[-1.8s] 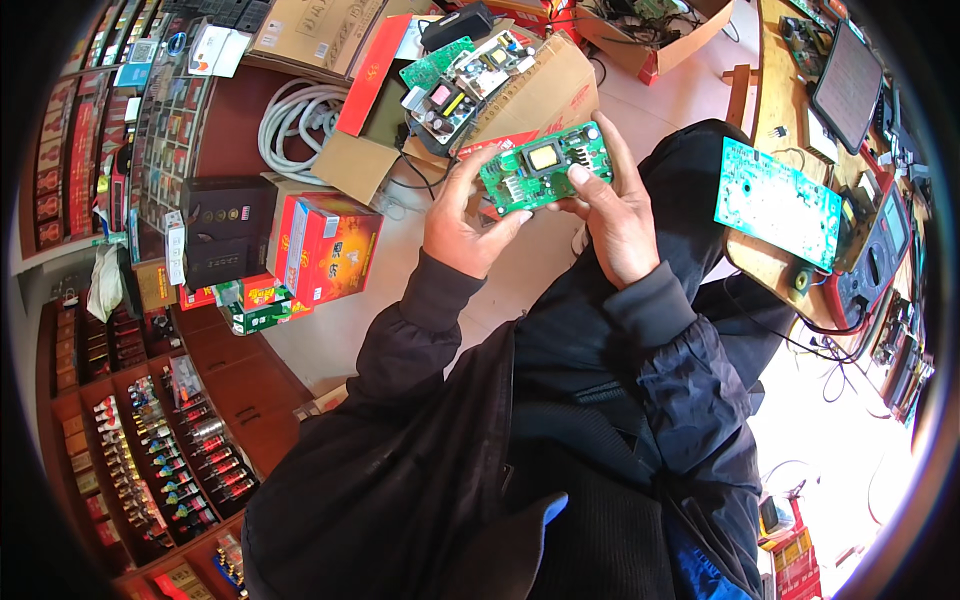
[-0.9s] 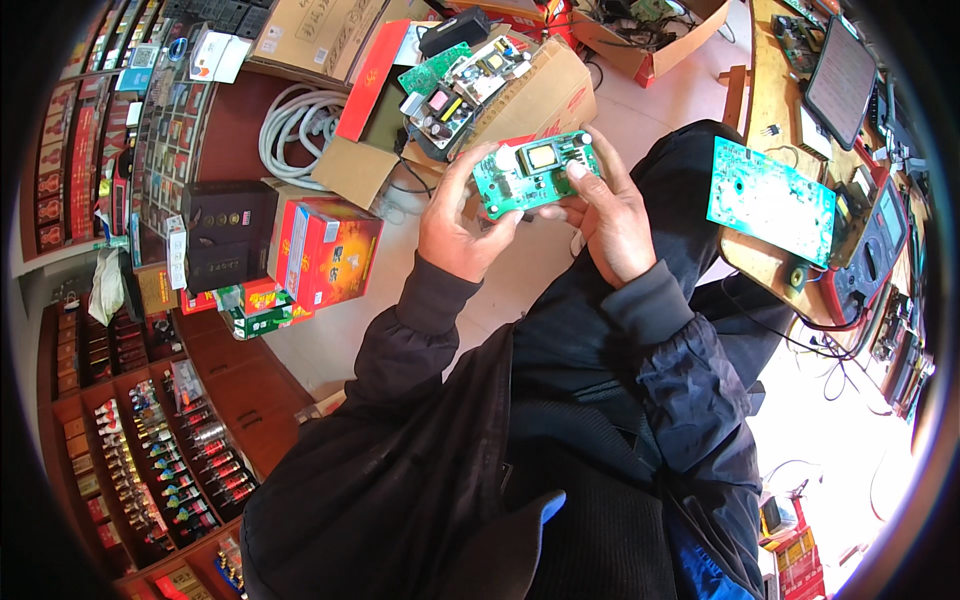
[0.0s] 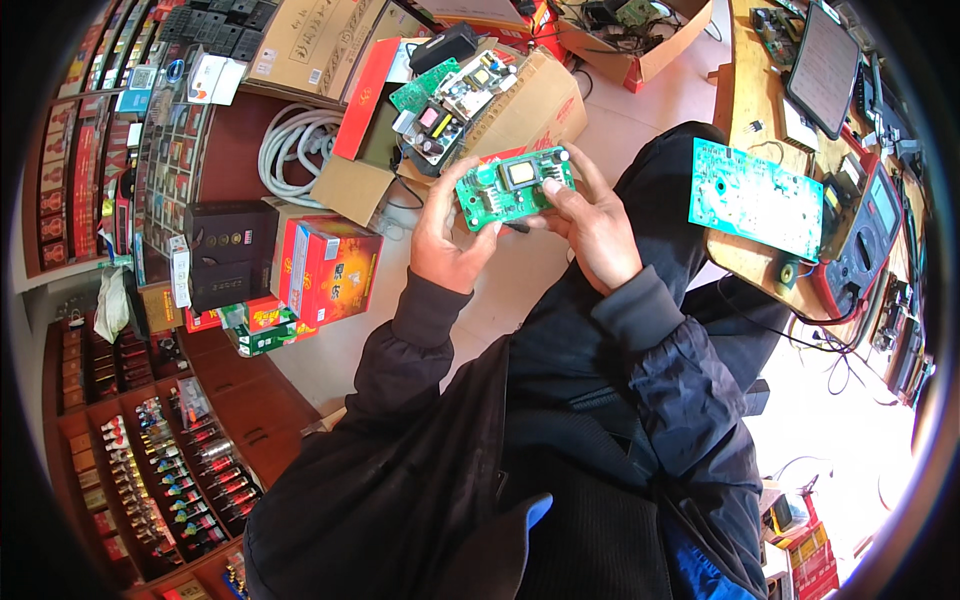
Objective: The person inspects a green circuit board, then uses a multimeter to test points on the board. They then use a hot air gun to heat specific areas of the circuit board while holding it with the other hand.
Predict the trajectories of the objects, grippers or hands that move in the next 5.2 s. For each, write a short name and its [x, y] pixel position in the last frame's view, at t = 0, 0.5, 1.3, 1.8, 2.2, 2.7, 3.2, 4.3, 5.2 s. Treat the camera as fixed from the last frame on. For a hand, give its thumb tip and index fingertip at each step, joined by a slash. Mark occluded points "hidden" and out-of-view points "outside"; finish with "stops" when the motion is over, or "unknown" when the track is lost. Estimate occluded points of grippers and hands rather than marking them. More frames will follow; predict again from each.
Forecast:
small green circuit board with transformer: [516, 187] [514, 187] [513, 188] [507, 194] [508, 193] [485, 198] stops
left hand: [493, 226]/[467, 160] [489, 224]/[464, 160] [490, 226]/[465, 157] [485, 228]/[457, 159] [487, 227]/[458, 159] [463, 207]/[449, 140] [465, 198]/[466, 133] [469, 198]/[470, 136] [447, 189]/[478, 143]
right hand: [552, 183]/[555, 155] [552, 185]/[557, 152] [549, 182]/[557, 153] [541, 190]/[552, 165] [541, 196]/[552, 166] [518, 224]/[538, 211] [505, 241]/[528, 228] [504, 244]/[528, 232] [508, 234]/[529, 234]

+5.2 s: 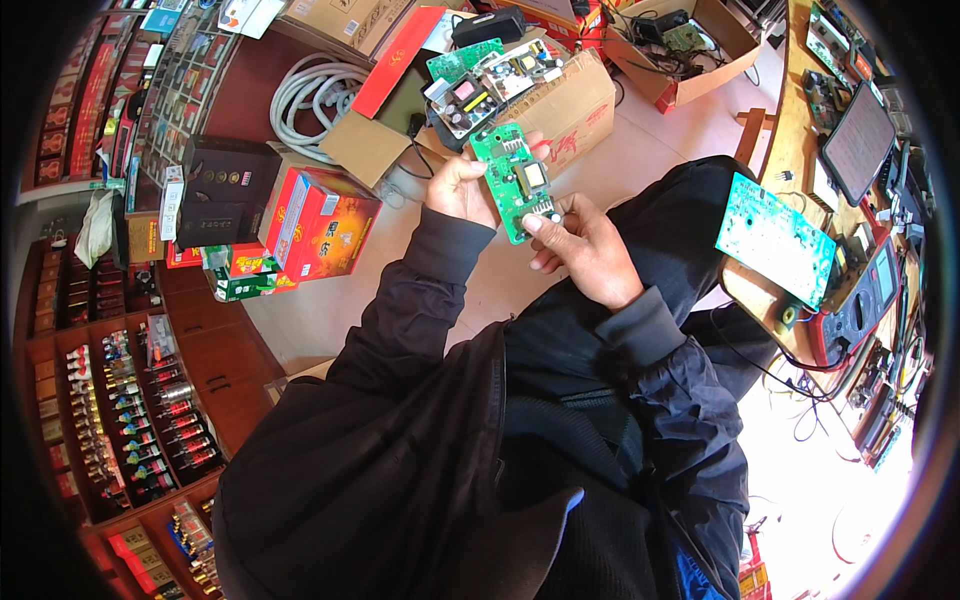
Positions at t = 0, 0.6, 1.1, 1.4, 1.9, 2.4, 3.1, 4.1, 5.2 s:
left hand: [477, 164]/[516, 126] [475, 169]/[516, 125] [473, 170]/[518, 127] [471, 171]/[517, 128] [471, 171]/[517, 128] [480, 165]/[519, 124] [481, 160]/[517, 124] [487, 162]/[523, 128] [505, 153]/[531, 144]
right hand: [530, 221]/[547, 226] [526, 225]/[545, 226] [522, 235]/[546, 224] [520, 237]/[544, 223] [521, 237]/[545, 223] [529, 224]/[544, 225] [529, 220]/[545, 225] [534, 227]/[543, 222] [545, 220]/[541, 205]

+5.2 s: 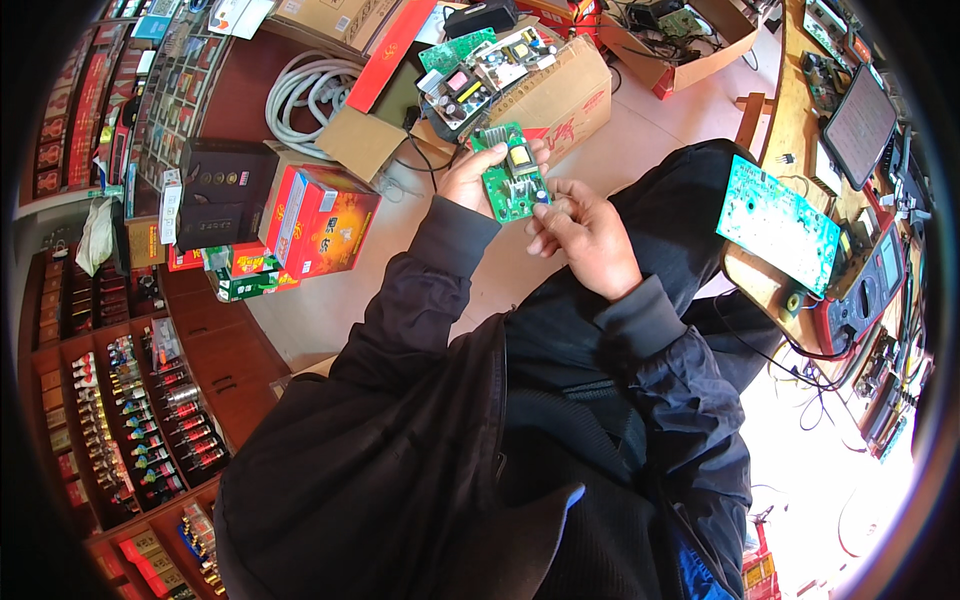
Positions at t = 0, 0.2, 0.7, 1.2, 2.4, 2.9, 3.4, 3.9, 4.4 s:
left hand: [499, 142]/[526, 133] [499, 144]/[527, 138] [497, 139]/[522, 133] [497, 139]/[521, 131] [461, 122]/[516, 106] [464, 126]/[516, 106] [458, 122]/[513, 104] [461, 125]/[511, 107] [474, 134]/[523, 122]
right hand: [542, 208]/[538, 194] [548, 199]/[541, 182] [550, 196]/[539, 186] [556, 191]/[539, 183] [549, 199]/[540, 188] [550, 197]/[541, 193] [552, 195]/[543, 198] [549, 197]/[542, 199] [541, 211]/[541, 206]

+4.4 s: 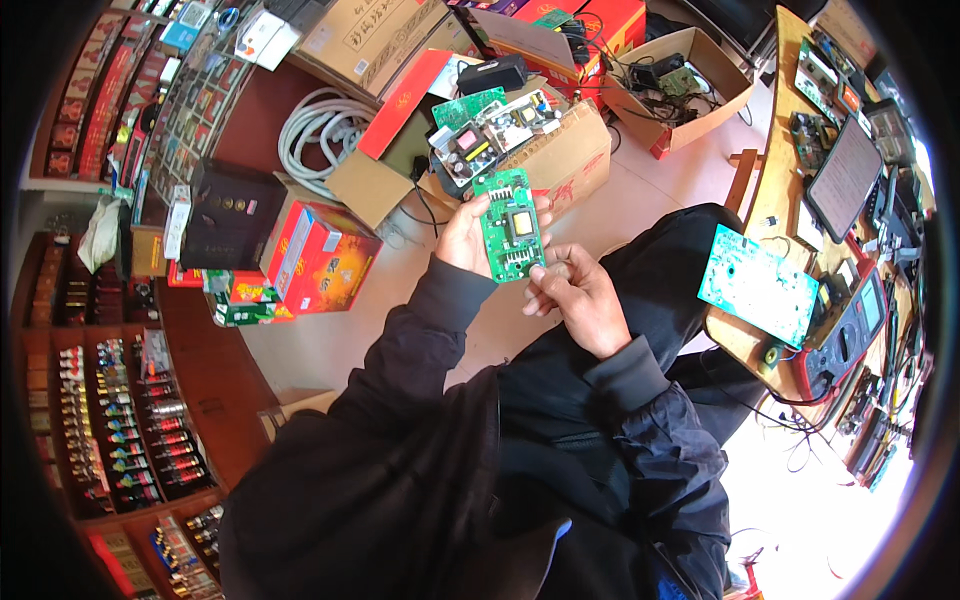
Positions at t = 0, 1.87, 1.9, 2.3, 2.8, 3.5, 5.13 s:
small green circuit board with transformer: [509, 225] [515, 234] [515, 234] [514, 235] [513, 234] [511, 231] [536, 213]

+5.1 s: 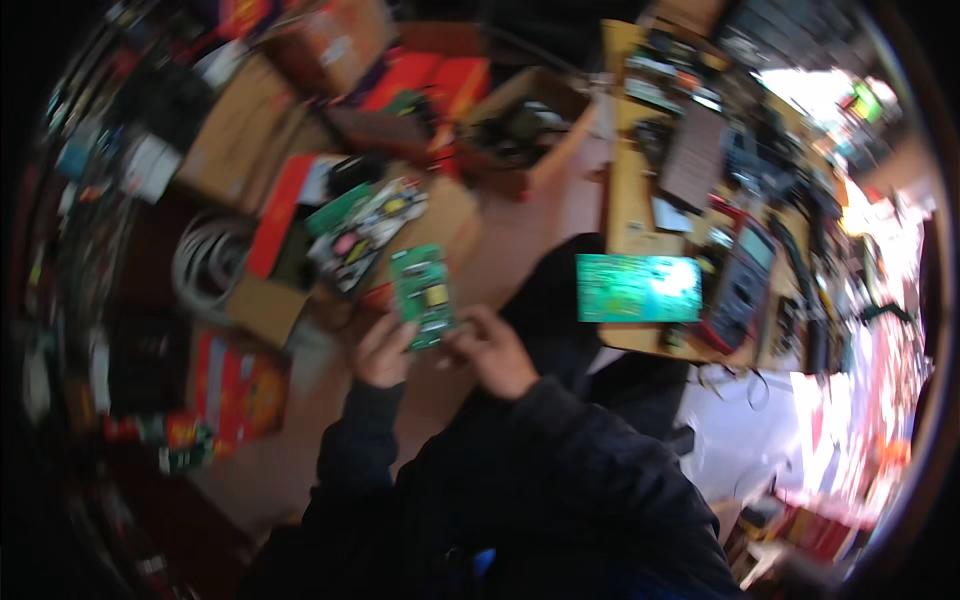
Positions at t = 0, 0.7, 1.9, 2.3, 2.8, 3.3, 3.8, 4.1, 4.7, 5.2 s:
small green circuit board with transformer: [423, 295] [328, 233] [343, 213] stops
large green and white circuit board: [639, 288] [639, 288] [639, 288] [639, 288] [639, 288] [639, 288] [640, 278] [543, 221] [514, 272] [509, 276]
left hand: [398, 330]/[412, 319] [317, 254]/[322, 255] [396, 292]/[398, 304] [446, 316]/[438, 339] [448, 313]/[431, 348] [545, 324]/[527, 284] [616, 312]/[620, 243] [488, 221]/[566, 234] [456, 262]/[547, 279] [443, 263]/[539, 277]
right hand: [444, 337]/[441, 328] [453, 344]/[442, 322] [437, 358]/[472, 362] [444, 360]/[435, 351] [441, 374]/[445, 372] [588, 422]/[617, 434] [592, 425]/[620, 440] [601, 421]/[630, 437] [586, 421]/[615, 436] [559, 459]/[589, 461]

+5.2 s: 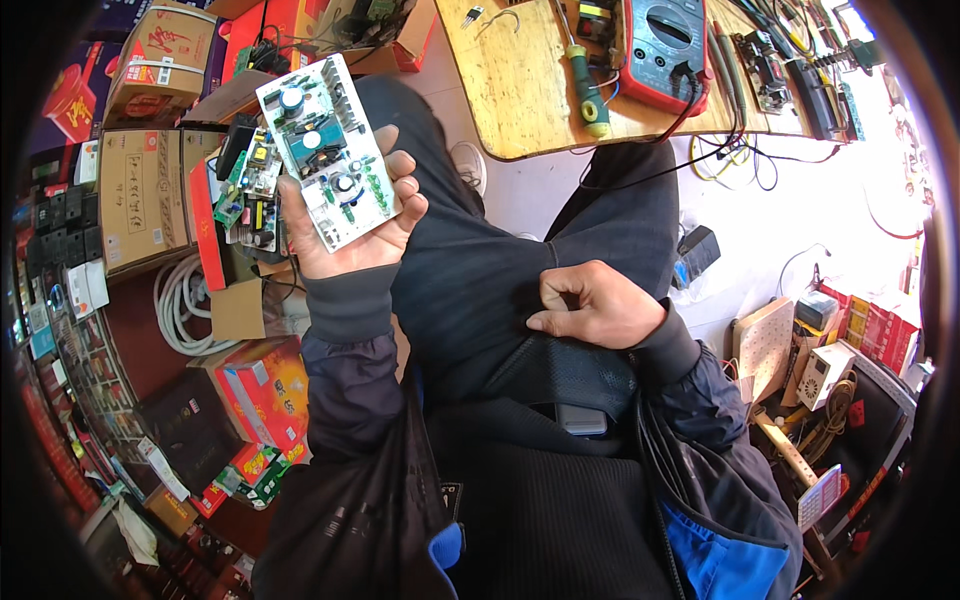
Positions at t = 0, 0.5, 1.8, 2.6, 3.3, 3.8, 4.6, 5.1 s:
large green and white circuit board: [327, 153] [348, 156] [347, 169] [432, 181] [427, 199] [430, 200] stops
left hand: [263, 186]/[389, 131] [287, 188]/[409, 141] [282, 214]/[410, 151] [478, 229]/[431, 172] [382, 209]/[400, 200] [390, 212]/[404, 200] [389, 220]/[401, 199] [386, 217]/[394, 207]
right hand: [535, 324]/[575, 312] [526, 309]/[564, 301] [529, 314]/[566, 307] [479, 288]/[489, 161] [488, 238]/[447, 187] [477, 228]/[460, 174] stops

